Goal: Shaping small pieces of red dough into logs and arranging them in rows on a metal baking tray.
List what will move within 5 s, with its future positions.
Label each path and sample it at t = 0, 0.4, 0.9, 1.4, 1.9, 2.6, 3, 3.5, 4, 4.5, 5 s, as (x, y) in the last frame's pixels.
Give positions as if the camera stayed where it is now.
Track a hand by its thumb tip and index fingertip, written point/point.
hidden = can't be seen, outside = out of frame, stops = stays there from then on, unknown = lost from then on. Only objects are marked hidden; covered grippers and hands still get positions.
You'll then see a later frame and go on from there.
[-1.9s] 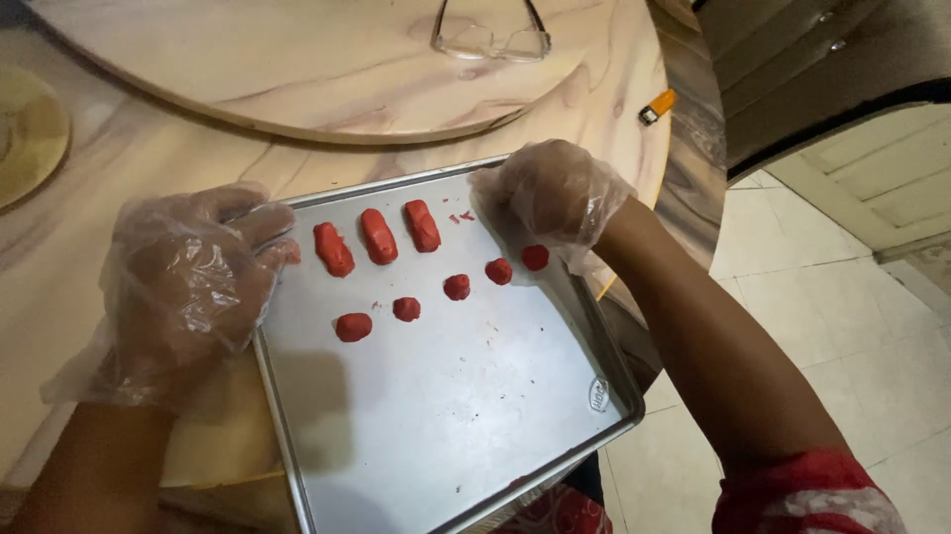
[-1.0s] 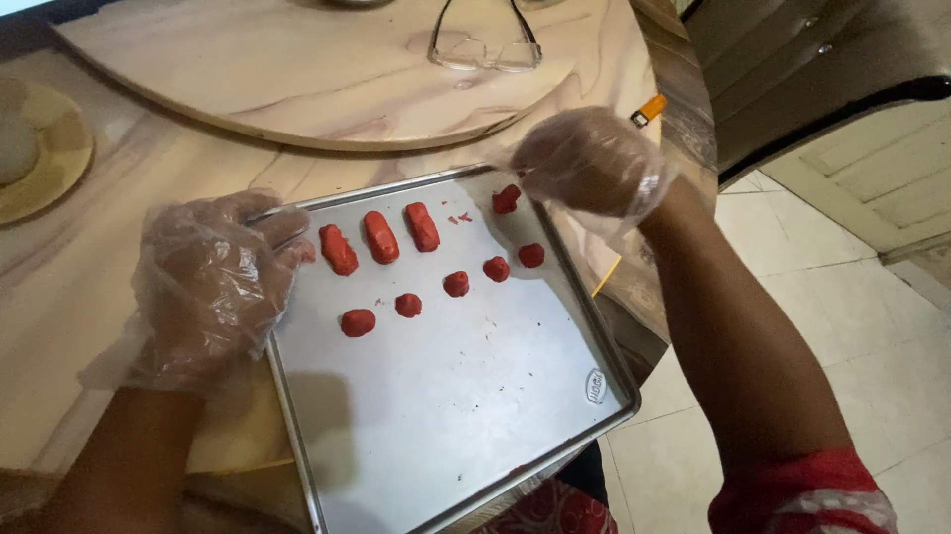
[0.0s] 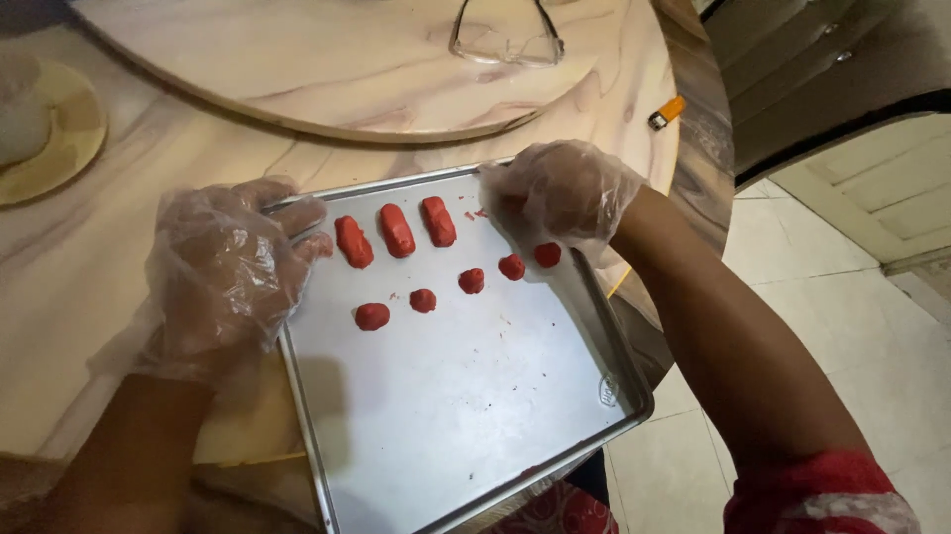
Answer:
left hand: (239, 195)/(290, 190) (244, 198)/(283, 186) (268, 207)/(288, 179) (212, 199)/(282, 191) (194, 217)/(251, 216) (192, 213)/(212, 231) (166, 258)/(216, 211) (97, 347)/(169, 217) (178, 205)/(275, 190) (173, 230)/(255, 197) (126, 331)/(170, 224)
right hand: (500, 184)/(520, 209) (503, 196)/(505, 205) (531, 188)/(531, 188) (542, 153)/(530, 160) (554, 231)/(552, 236) (473, 187)/(461, 220) (467, 244)/(455, 251) (551, 180)/(523, 179) (542, 172)/(531, 174) (568, 251)/(551, 234) (434, 232)/(468, 253)

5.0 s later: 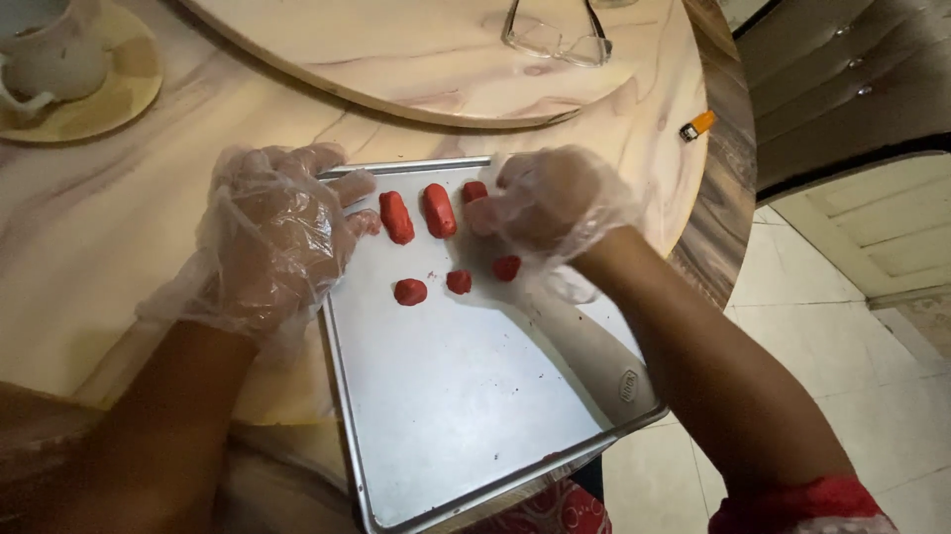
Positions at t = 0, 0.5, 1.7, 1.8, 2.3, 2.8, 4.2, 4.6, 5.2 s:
small red dough piece: hidden hidden hidden hidden hidden (571, 348) hidden hidden (510, 200)
left hand: (198, 269)/(253, 167) (237, 181)/(279, 166) (244, 170)/(262, 186) (238, 196)/(264, 183) (280, 168)/(306, 159) (303, 149)/(336, 159) (330, 185)/(342, 149) (275, 153)/(304, 159) (289, 157)/(302, 157)
right hand: (487, 210)/(520, 232) (525, 241)/(515, 234) (497, 194)/(503, 209) (506, 197)/(510, 216) (550, 247)/(538, 235) (589, 349)/(559, 333) (591, 321)/(542, 324) (703, 381)/(605, 286) (522, 204)/(511, 198)

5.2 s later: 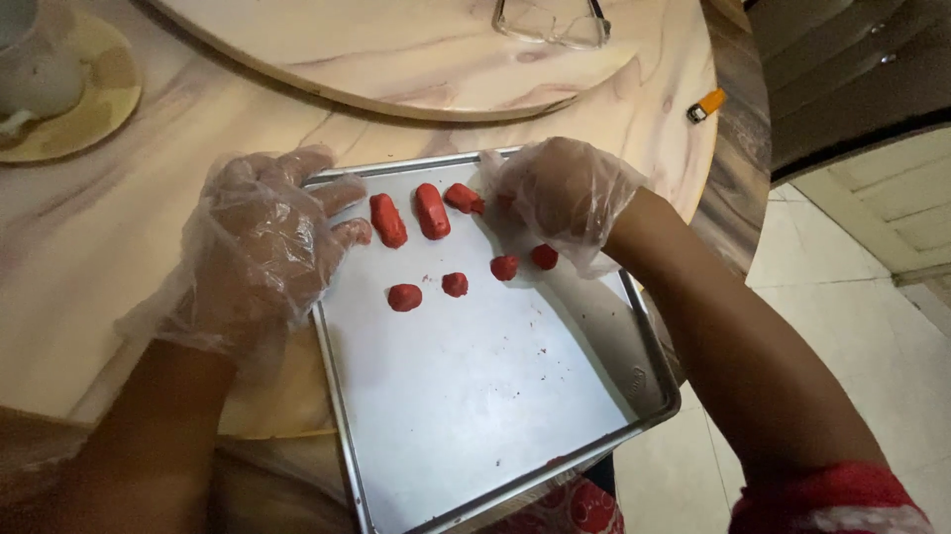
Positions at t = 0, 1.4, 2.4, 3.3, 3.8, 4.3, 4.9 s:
red dough log: (464, 199) (464, 199) (464, 199) hidden hidden (579, 345) hidden
left hand: (263, 177)/(276, 177) (249, 200)/(258, 188) (150, 319)/(240, 197) (120, 346)/(233, 184) (201, 247)/(254, 193) (162, 353)/(293, 179) (269, 176)/(307, 157)
right hand: (515, 208)/(504, 201) (519, 205)/(520, 199) (515, 200)/(502, 200) (443, 231)/(460, 218) (568, 260)/(544, 259) (587, 353)/(581, 344) (565, 310)/(553, 326)

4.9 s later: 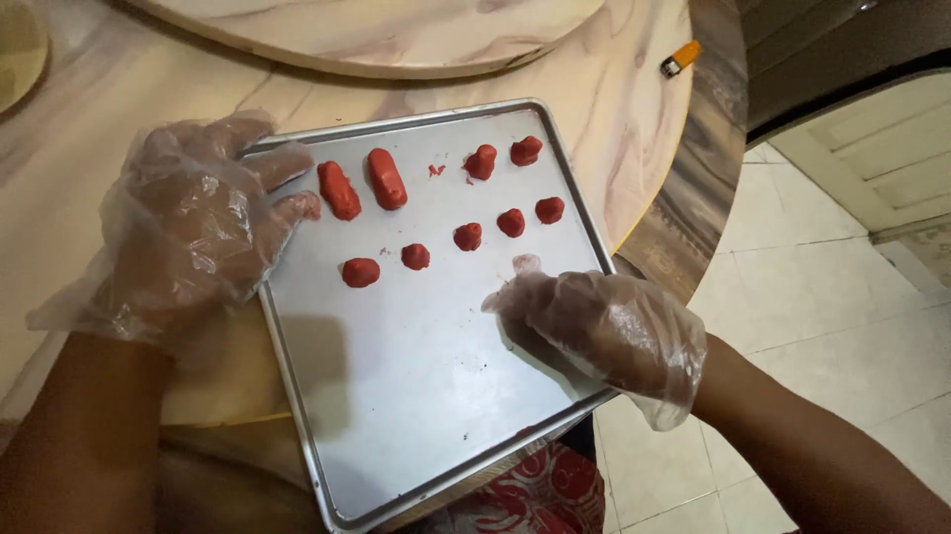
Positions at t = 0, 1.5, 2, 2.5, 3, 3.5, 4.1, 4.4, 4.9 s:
red dough log: hidden hidden (544, 308) hidden hidden hidden (383, 179) (406, 179) (406, 179)
left hand: (200, 138)/(244, 117) (296, 173)/(301, 137) (189, 143)/(221, 145) (130, 190)/(200, 141) (8, 335)/(139, 144) (153, 155)/(161, 162) (114, 206)/(151, 170) (75, 260)/(151, 167) (82, 257)/(162, 143)
right hand: (534, 272)/(520, 288) (567, 277)/(551, 280) (544, 316)/(534, 334) (541, 391)/(504, 265) (450, 156)/(446, 170) (409, 206)/(396, 189) (407, 194)/(375, 196) (454, 119)/(400, 100) (424, 189)/(413, 192)

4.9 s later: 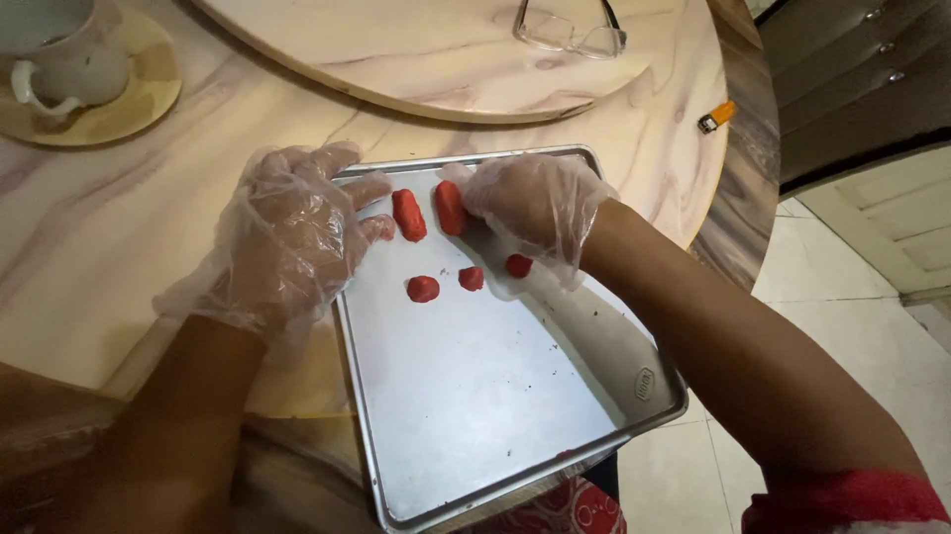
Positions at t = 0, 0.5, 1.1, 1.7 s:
left hand: (214, 256)/(290, 168) (156, 319)/(279, 176) (247, 242)/(275, 203) (297, 175)/(297, 177)
right hand: (488, 219)/(478, 222) (477, 188)/(464, 174) (492, 214)/(458, 214) (543, 218)/(496, 230)

